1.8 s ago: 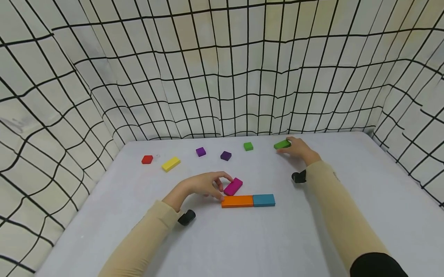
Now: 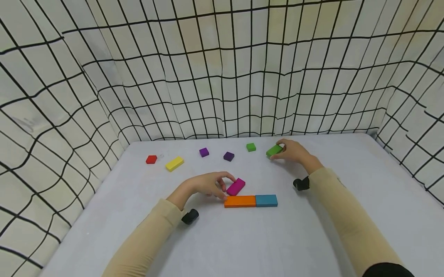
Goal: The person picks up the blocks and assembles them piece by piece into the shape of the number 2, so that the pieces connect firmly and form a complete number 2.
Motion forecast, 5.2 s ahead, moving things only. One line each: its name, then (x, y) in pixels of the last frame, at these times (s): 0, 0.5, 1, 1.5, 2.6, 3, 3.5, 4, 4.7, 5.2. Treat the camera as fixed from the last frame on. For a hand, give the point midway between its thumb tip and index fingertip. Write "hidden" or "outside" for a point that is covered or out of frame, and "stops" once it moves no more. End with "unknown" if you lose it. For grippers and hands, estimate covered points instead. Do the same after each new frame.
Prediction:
long green block: (275, 151) (272, 155) (268, 158) (263, 161) (251, 169) (250, 171) (249, 173) stops
right hand: (265, 151) (263, 154) (260, 158) (254, 162) (242, 170) (241, 172) stops

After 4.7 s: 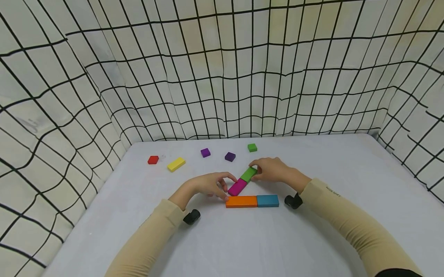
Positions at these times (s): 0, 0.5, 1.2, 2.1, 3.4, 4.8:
right hand: (242, 173) (242, 174) (243, 171) (247, 156) (245, 149) (245, 148)

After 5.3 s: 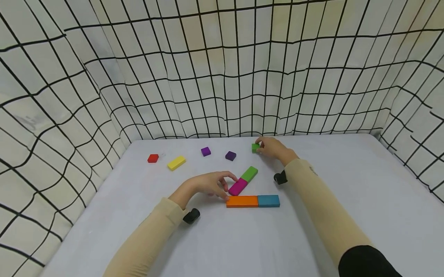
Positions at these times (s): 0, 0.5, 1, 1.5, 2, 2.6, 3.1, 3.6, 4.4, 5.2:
small green block: (256, 148) (257, 151) (252, 156) (251, 159) (253, 159) (254, 162) stops
right hand: (248, 147) (249, 151) (244, 155) (244, 158) (245, 159) (246, 161) (246, 162) (247, 164) stops

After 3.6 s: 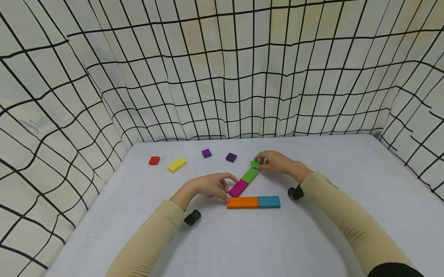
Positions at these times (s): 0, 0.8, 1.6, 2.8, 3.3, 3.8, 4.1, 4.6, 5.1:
right hand: (247, 165) (249, 166) (250, 167) (250, 166) (250, 164) (249, 166) (249, 166) (250, 157) (243, 151)

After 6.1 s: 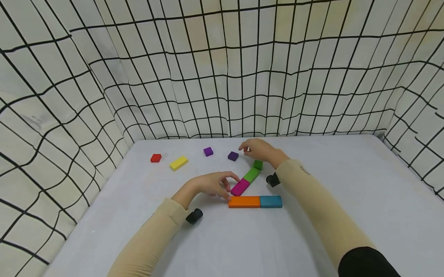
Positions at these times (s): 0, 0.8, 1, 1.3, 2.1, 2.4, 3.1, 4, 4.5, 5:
small dark purple block: (233, 156) (233, 156) (233, 156) (234, 156) (240, 153) (245, 152) (252, 152) (259, 153) stops
right hand: (234, 152) (227, 155) (227, 155) (227, 156) (234, 152) (239, 152) (245, 152) (252, 153) stops

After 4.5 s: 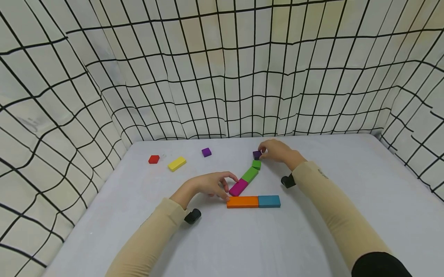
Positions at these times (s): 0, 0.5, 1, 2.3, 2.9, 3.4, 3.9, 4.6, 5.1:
left hand: (226, 191) (225, 191) (226, 191) (226, 190) (226, 190) (225, 191) (226, 191) (220, 183) (205, 161)

